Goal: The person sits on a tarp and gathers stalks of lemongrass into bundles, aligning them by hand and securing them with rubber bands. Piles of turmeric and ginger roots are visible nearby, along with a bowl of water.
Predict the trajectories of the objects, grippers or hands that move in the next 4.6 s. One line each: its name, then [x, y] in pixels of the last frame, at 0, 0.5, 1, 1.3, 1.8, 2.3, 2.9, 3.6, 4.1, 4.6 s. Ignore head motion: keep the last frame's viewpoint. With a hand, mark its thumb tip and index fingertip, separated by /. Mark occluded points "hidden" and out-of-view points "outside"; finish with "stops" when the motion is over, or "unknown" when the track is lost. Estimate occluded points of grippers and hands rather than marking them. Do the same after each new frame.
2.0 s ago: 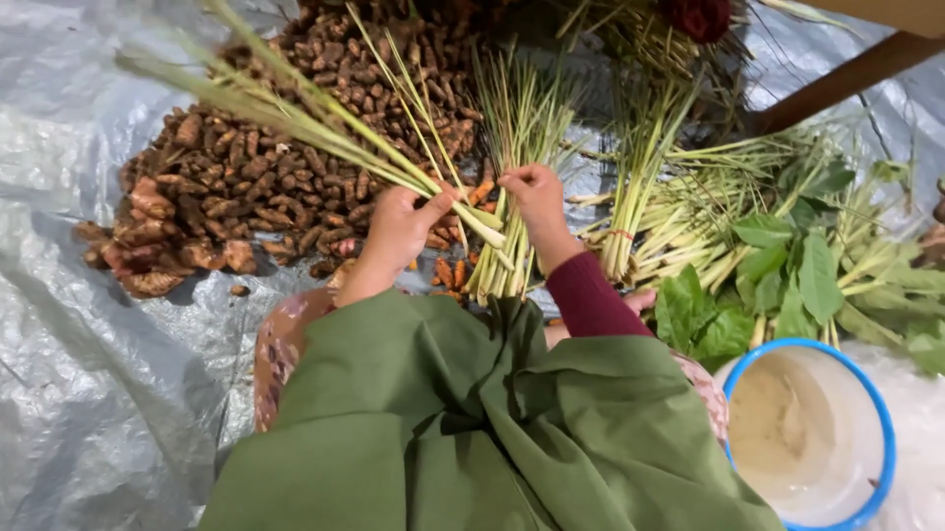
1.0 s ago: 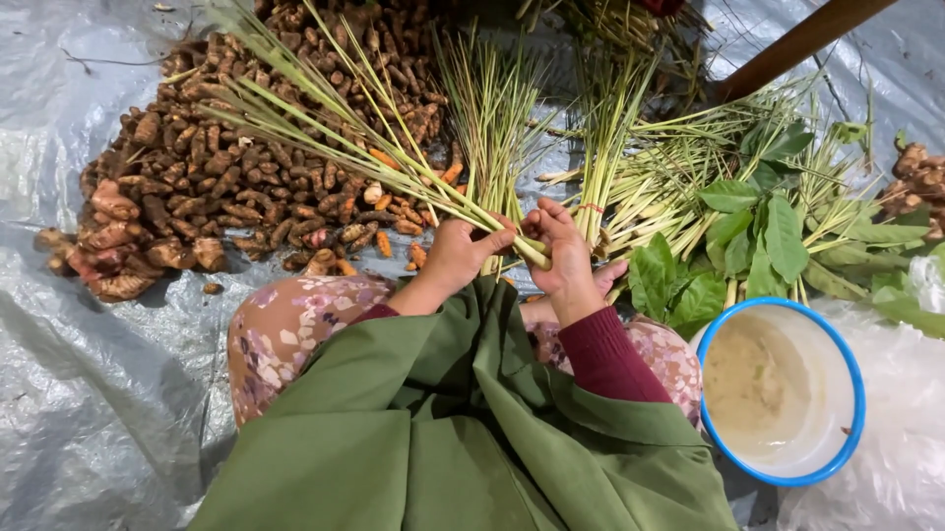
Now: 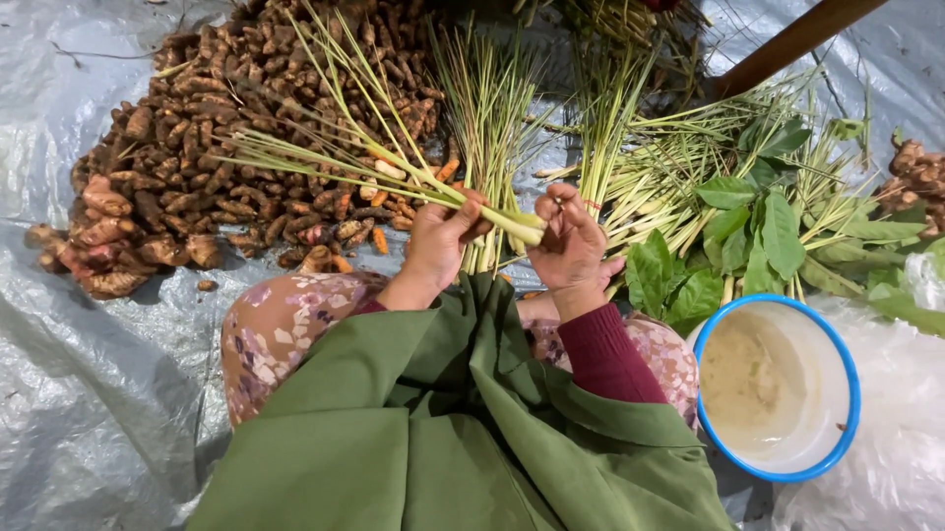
lemongrass bundle: [406, 180] [318, 198] [353, 181] [317, 210] [368, 188] [317, 204] [369, 178] [363, 150] [319, 193] [383, 127]
red rubber band: [558, 207] [469, 215] [485, 212] [483, 210] [487, 215] hidden hidden hidden hidden hidden
left hand: [477, 201]/[480, 202] [446, 193]/[448, 191] [475, 203]/[476, 201] [483, 209]/[479, 204] [458, 203]/[463, 201] [486, 205]/[482, 203] [457, 197]/[463, 199] [489, 211]/[488, 210] [482, 200]/[482, 203] [465, 195]/[479, 199]
right hand: [569, 203]/[557, 187] [496, 250]/[491, 242] [553, 218]/[561, 199] [503, 244]/[505, 219] [536, 211]/[548, 223] [523, 218]/[541, 185] [533, 208]/[533, 208] [539, 212]/[548, 172] [518, 237]/[536, 209] [488, 235]/[486, 229]

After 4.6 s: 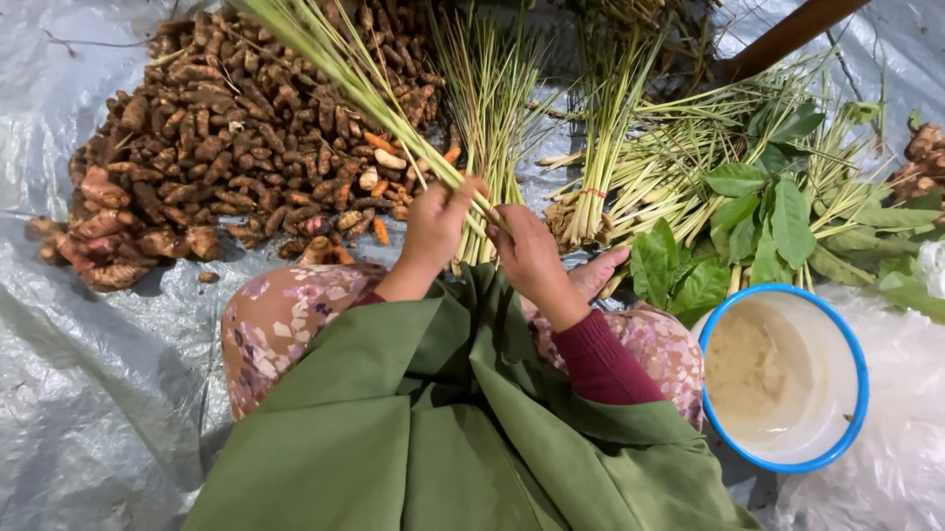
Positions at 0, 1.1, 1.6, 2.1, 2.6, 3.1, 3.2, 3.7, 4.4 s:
lemongrass bundle: [387, 115] [410, 119] [401, 115] [445, 116] [442, 113] [513, 106] [609, 101] [614, 114] [600, 135]
red rubber band: hidden hidden hidden hidden hidden [536, 192] [598, 179] [596, 182] [592, 187]
left hand: [471, 185]/[485, 189] [466, 176]/[475, 169] [453, 169]/[463, 161] [481, 204]/[478, 178] [485, 201]/[446, 164] [479, 189]/[463, 167] [460, 188]/[456, 171] [455, 200]/[452, 204] [491, 240]/[488, 232]
right hand: [494, 226]/[492, 220] [491, 226]/[484, 233] [484, 242]/[483, 236] [473, 226]/[472, 229] [458, 242]/[470, 233] [526, 219]/[531, 217] [583, 199]/[582, 204] [588, 185]/[600, 173] [524, 213]/[531, 209]

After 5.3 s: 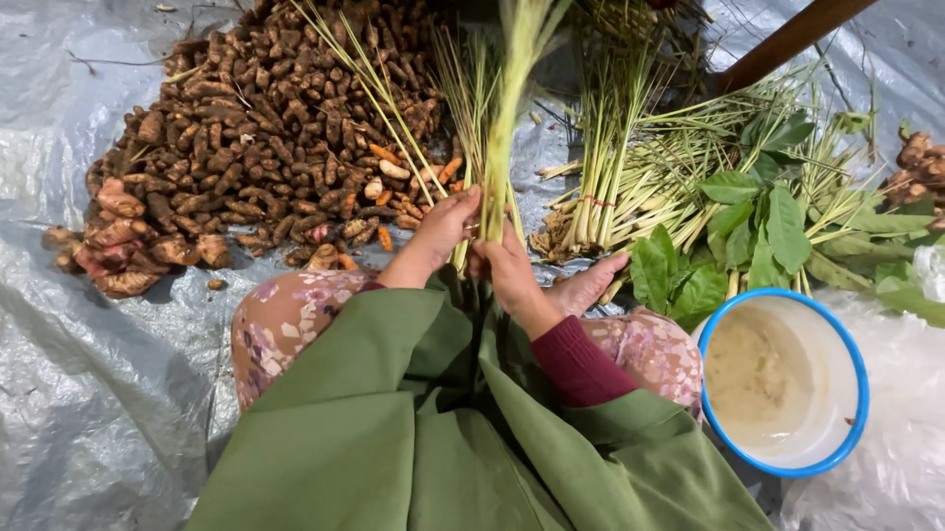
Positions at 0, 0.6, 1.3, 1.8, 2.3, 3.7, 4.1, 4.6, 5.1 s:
lemongrass bundle: [502, 125] [473, 128] [381, 130] [396, 126] [370, 136] [352, 153] [364, 169] [359, 207] [360, 195]
red rubber band: hidden hidden hidden hidden hidden [581, 185] [546, 202] [477, 217] [468, 215]
left hand: [488, 179]/[502, 190] [476, 190]/[474, 172] [409, 168]/[428, 168] [485, 210]/[487, 203] [447, 184]/[442, 188] [436, 169]/[439, 174] [465, 188]/[469, 192] [473, 201]/[470, 196] [447, 186]/[450, 190]
right hand: [477, 242]/[482, 234] [496, 217]/[486, 208] [498, 218]/[459, 218] [503, 197]/[496, 220] [502, 191]/[460, 212] [586, 189]/[594, 147] [518, 201]/[592, 146] [498, 231]/[502, 232] [481, 251]/[482, 269]

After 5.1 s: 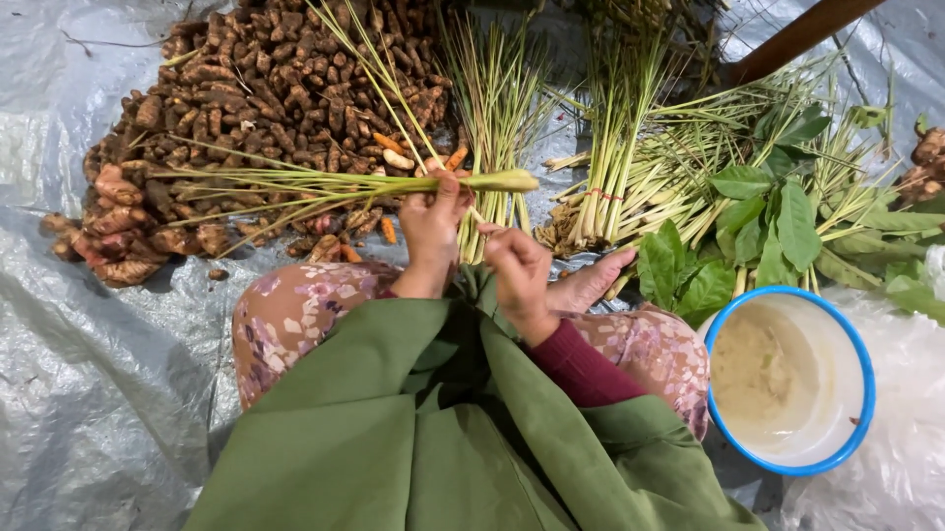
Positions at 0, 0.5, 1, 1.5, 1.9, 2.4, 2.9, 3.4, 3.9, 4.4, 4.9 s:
lemongrass bundle: [362, 184] [367, 158] [348, 180] [364, 148] [336, 179] [349, 156] [383, 135] [418, 126] [473, 121] [476, 122] [456, 127]
red rubber band: [472, 207] [486, 187] hidden hidden hidden hidden hidden hidden hidden hidden hidden
left hand: [452, 176]/[454, 180] [452, 173]/[456, 178] [441, 171]/[442, 176] [455, 168]/[457, 175] [437, 170]/[443, 175] [429, 160]/[435, 164] [479, 187]/[475, 185] [490, 199]/[485, 196] [503, 202]/[504, 186] [508, 206]/[503, 191] [491, 196]/[485, 163]
right hand: [486, 244]/[486, 262] [567, 201]/[578, 167] [504, 234]/[511, 210] [564, 207]/[570, 156] [487, 243]/[494, 197] [551, 214]/[544, 184] [558, 213]/[568, 189] [472, 257]/[485, 213] [474, 231]/[478, 223] [473, 236]/[475, 230] [476, 236]/[472, 230]

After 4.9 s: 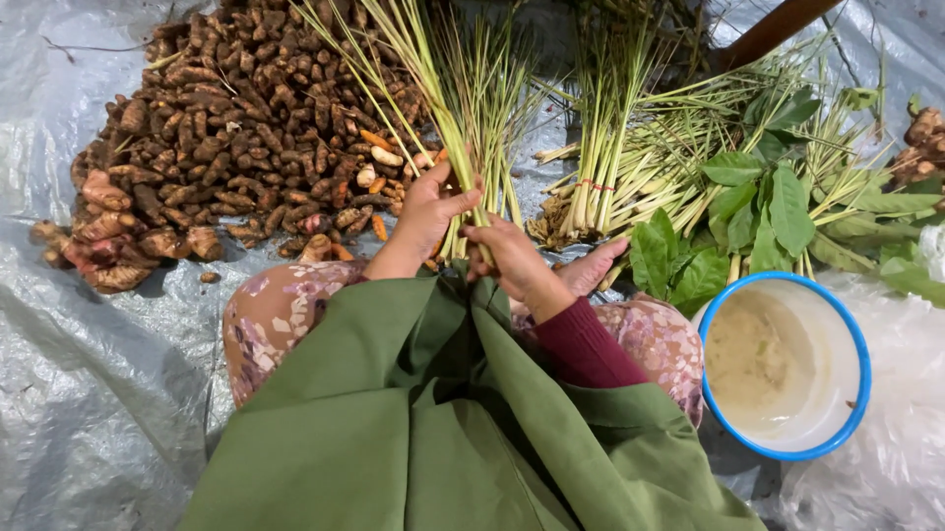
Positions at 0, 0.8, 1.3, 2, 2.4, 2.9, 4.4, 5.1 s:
lemongrass bundle: [443, 121] [603, 116] [589, 127] stops
lemongrass bundle: hidden hidden hidden hidden hidden [468, 130] [437, 112] [419, 114]
loose lemongrass stalks: hidden hidden hidden [520, 140] [516, 147] [515, 162] stops
left hand: [481, 190]/[474, 156] [453, 207]/[451, 208] [480, 231]/[477, 223] [470, 217]/[460, 180] [462, 183]/[467, 181] [474, 228]/[471, 193] [448, 186]/[453, 177] [447, 168]/[457, 164]
right hand: [468, 230]/[464, 224] [580, 183]/[590, 162] [495, 223]/[509, 235] [532, 194]/[545, 183] [526, 195]/[534, 182] [489, 203]/[493, 202] [567, 158]/[564, 155] [500, 209]/[505, 202]

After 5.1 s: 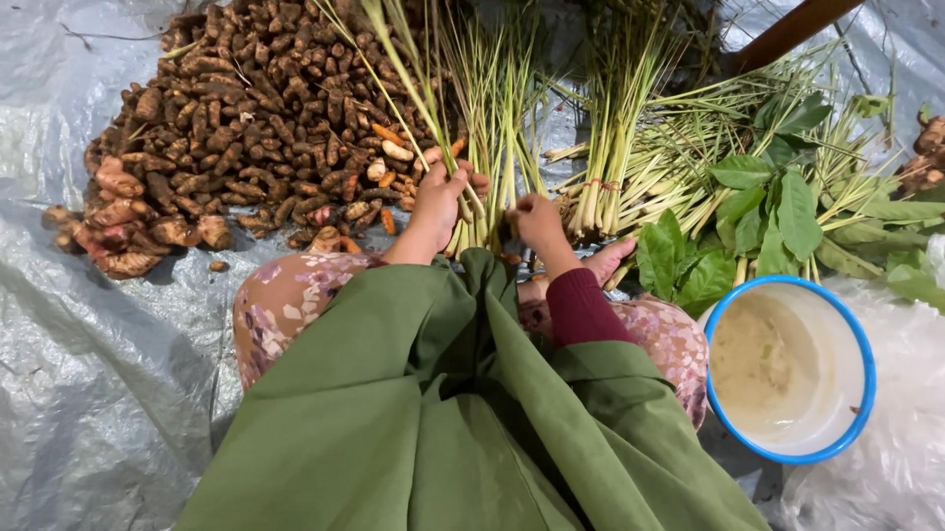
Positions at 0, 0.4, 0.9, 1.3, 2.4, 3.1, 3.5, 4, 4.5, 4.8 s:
lemongrass bundle: [431, 118] [470, 118] [412, 110] [404, 104] [376, 102] [286, 123] [285, 129] [312, 139] [407, 145] [428, 162]
red rubber band: hidden hidden hidden hidden hidden hidden hidden hidden [552, 189] [530, 203]
left hand: [458, 172]/[467, 168] [461, 180]/[467, 175] [471, 181]/[469, 178] [465, 165]/[464, 149] [474, 177]/[471, 181] [394, 153]/[396, 154] [401, 146]/[401, 145] [402, 146]/[406, 149] [475, 172]/[473, 176] [497, 193]/[498, 194]
right hand: [508, 214]/[513, 207] [489, 196]/[491, 192] [453, 213]/[462, 171] [489, 196]/[474, 182] [493, 190]/[486, 183] [434, 249]/[440, 245] [433, 239]/[444, 244] [440, 223]/[446, 228] [550, 186]/[563, 130] [535, 191]/[539, 144]

